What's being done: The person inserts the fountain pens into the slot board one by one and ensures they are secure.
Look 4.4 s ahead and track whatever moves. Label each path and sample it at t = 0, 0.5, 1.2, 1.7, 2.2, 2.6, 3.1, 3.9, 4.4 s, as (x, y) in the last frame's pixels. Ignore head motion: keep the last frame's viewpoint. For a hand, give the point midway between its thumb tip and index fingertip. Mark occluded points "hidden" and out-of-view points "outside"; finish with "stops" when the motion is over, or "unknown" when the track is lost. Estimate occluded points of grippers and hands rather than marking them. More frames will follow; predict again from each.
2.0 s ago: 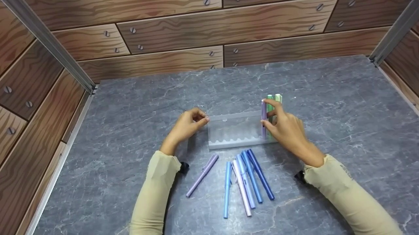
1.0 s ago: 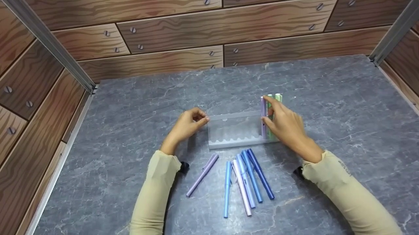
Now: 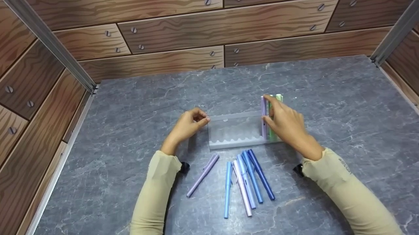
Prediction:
right hand: (267, 110) (268, 111) (262, 129) (255, 145) (253, 156) (253, 160) (256, 160) (256, 161) (259, 159)

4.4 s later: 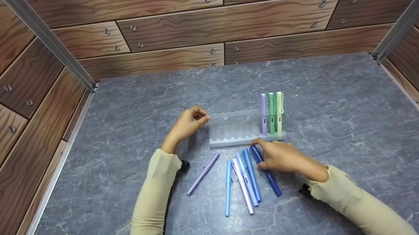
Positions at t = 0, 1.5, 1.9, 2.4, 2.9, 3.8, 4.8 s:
navy blue fountain pen: (266, 170) (261, 141) (262, 135) (263, 123) (262, 117) (260, 116) (258, 118)
right hand: (259, 157) (262, 129) (263, 124) (267, 114) (268, 110) (266, 110) (264, 114)

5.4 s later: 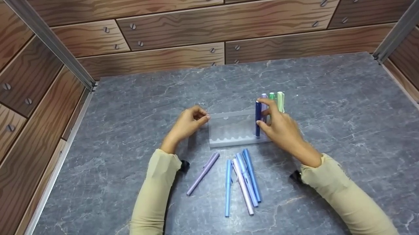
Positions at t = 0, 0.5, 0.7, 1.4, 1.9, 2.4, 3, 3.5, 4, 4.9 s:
right hand: (263, 114) (263, 112) (263, 111) (262, 110) (264, 111) (261, 126) (254, 147) (252, 159) stops

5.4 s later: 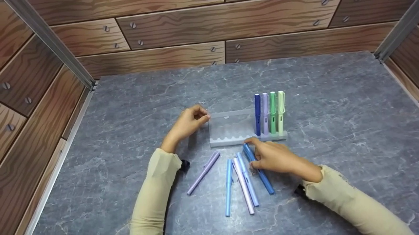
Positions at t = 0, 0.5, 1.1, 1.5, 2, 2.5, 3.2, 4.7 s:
medium blue fountain pen: (259, 169) (258, 153) (258, 133) (256, 126) (253, 119) (252, 115) (253, 114) (250, 117)
right hand: (252, 156) (255, 140) (260, 120) (260, 115) (258, 110) (257, 107) (258, 107) (254, 112)

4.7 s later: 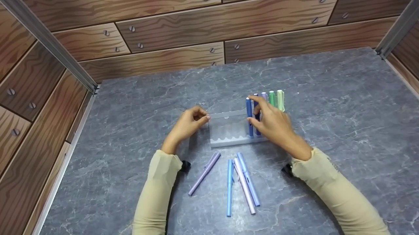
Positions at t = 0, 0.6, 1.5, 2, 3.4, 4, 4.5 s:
periwinkle blue fountain pen: (249, 179) (249, 179) (249, 179) (249, 179) (252, 179) (255, 176) (255, 158)
right hand: (253, 111) (254, 110) (245, 141) (246, 161) (247, 165) (249, 163) (251, 145)

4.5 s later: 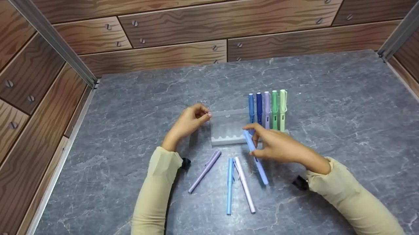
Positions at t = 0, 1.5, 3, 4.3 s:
periwinkle blue fountain pen: (256, 157) (255, 112) (246, 116) (245, 115)
right hand: (252, 144) (260, 103) (250, 110) (248, 110)

